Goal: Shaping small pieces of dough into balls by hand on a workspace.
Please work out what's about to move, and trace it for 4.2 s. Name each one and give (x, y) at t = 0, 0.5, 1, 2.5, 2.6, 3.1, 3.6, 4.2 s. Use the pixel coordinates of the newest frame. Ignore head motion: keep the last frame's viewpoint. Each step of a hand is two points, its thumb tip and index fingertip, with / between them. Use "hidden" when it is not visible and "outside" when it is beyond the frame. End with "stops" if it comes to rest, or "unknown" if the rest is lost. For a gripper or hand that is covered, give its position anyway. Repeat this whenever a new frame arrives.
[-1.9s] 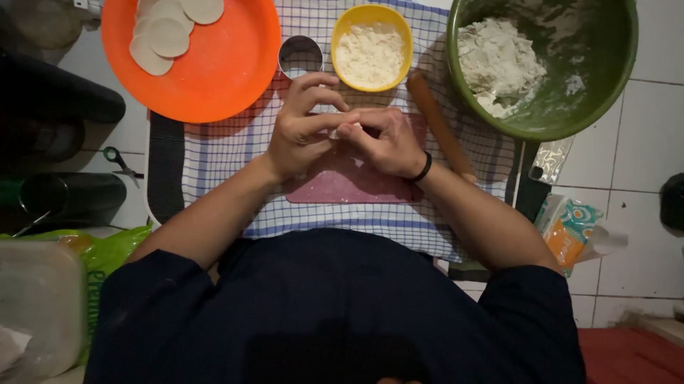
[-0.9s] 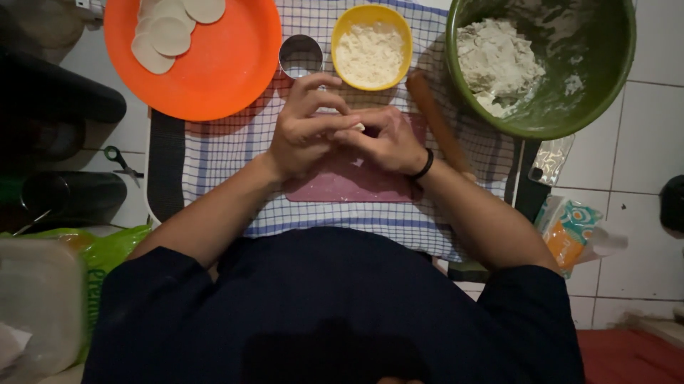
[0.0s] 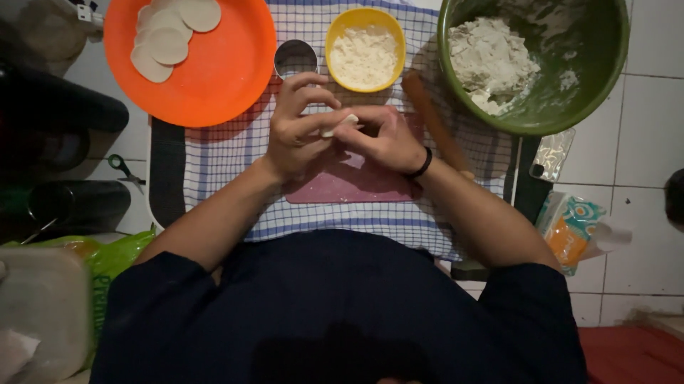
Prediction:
left hand: (352, 131)/(350, 113) (349, 129)/(347, 115) (348, 126)/(348, 117) (363, 145)/(356, 108) (363, 146)/(358, 111) (362, 137)/(358, 104) (357, 134)/(353, 124) (336, 107)/(343, 94)
right hand: (334, 130)/(330, 130) (338, 118)/(345, 137) (338, 118)/(344, 136) (336, 113)/(343, 128) (335, 114)/(341, 129) (338, 115)/(330, 117) (348, 105)/(331, 101) (339, 122)/(328, 113)

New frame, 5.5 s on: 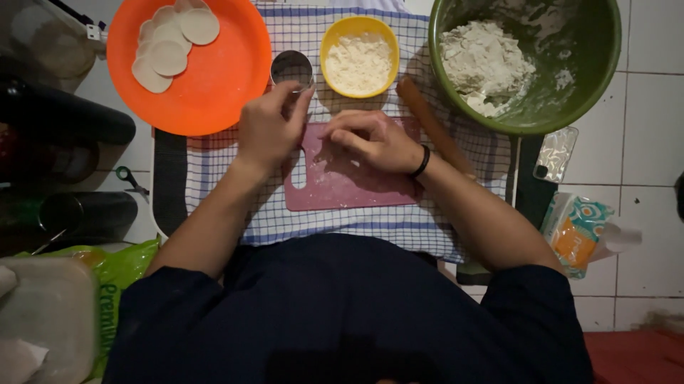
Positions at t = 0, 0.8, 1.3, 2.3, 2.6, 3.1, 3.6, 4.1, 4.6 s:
round metal dough cutter: (291, 71) (291, 54) stops
left hand: (314, 94)/(303, 89) (308, 90)/(304, 68) (322, 101)/(325, 91) (320, 96)/(331, 91) (313, 96)/(329, 91) (301, 94)/(312, 72) (304, 93)/(319, 79) stops
right hand: (331, 134)/(319, 136) (332, 143)/(320, 147) (327, 151)/(315, 148) (329, 142)/(316, 143) (331, 135)/(317, 133) (335, 137)/(316, 106) (334, 135)/(328, 139) (324, 154)/(313, 115) (331, 139)/(324, 143)

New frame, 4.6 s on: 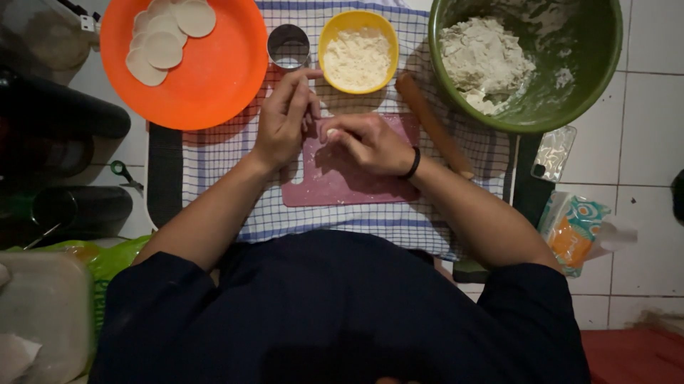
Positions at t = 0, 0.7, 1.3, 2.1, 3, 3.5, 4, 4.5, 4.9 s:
right hand: (329, 135)/(322, 138) (322, 151)/(313, 132) (326, 139)/(328, 148) (323, 131)/(308, 114) (319, 136)/(303, 122) (321, 146)/(315, 148) (320, 148)/(308, 135) (328, 143)/(319, 145) (324, 142)/(320, 147)

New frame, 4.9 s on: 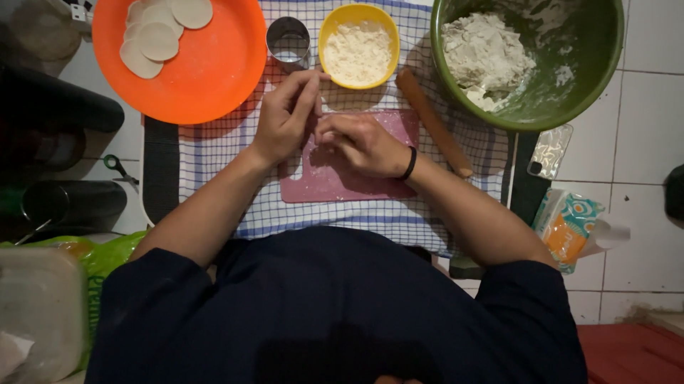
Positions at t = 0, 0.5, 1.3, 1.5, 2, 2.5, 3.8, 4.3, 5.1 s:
small piece of white dough: (327, 134) (320, 122) (323, 141) (324, 147) (318, 134) stops
left hand: (315, 86)/(330, 80) (306, 79)/(321, 73) (306, 80)/(325, 76) (308, 79)/(325, 78) (302, 76)/(318, 76) (303, 71)/(321, 71) (310, 75)/(324, 69) stops
right hand: (324, 137)/(319, 142) (328, 132)/(312, 99) (316, 148)/(305, 138) (318, 151)/(313, 150) (315, 150)/(297, 112) (316, 138)/(307, 138) (312, 136)/(299, 129) (313, 137)/(295, 128) (319, 129)/(303, 132)

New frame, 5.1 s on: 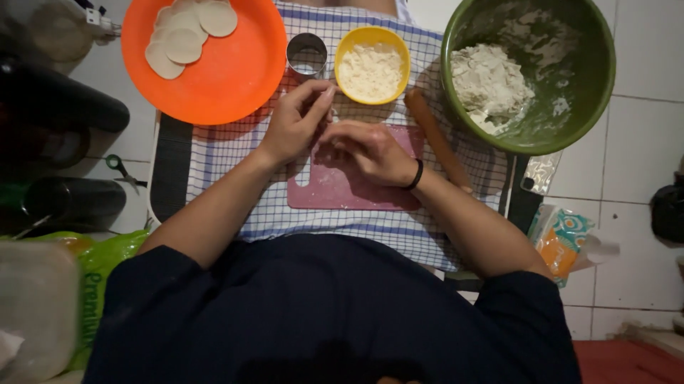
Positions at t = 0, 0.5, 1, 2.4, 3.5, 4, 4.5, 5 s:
left hand: (329, 92)/(341, 88) (316, 92)/(329, 94) (319, 87)/(330, 90) (325, 95)/(332, 100) (326, 93)/(333, 98) (327, 93)/(333, 100) (327, 90)/(336, 94) (326, 92)/(337, 95)
right hand: (333, 141)/(318, 142) (339, 145)/(325, 146) (334, 148)/(322, 144) (328, 155)/(321, 134) (330, 148)/(322, 118) (331, 140)/(330, 150) (326, 145)/(321, 136) (321, 148)/(311, 132)

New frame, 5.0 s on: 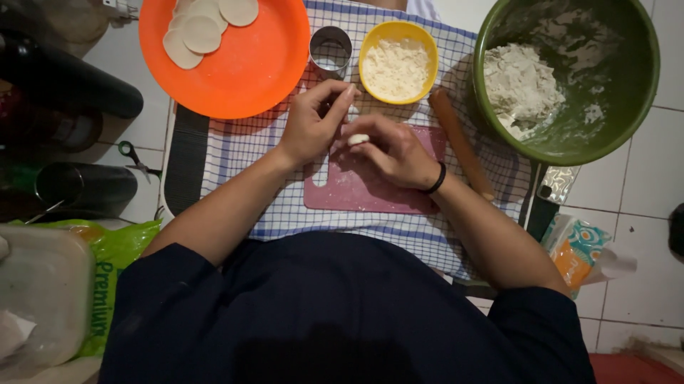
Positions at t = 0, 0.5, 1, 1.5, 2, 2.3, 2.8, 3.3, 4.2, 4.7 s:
right hand: (342, 149)/(333, 132) (341, 158)/(337, 148) (350, 146)/(347, 147) (352, 141)/(352, 147) (353, 139)/(343, 120) (352, 143)/(341, 134) (353, 142)/(343, 135) (361, 142)/(341, 143) (345, 149)/(337, 133) (348, 148)/(343, 143)

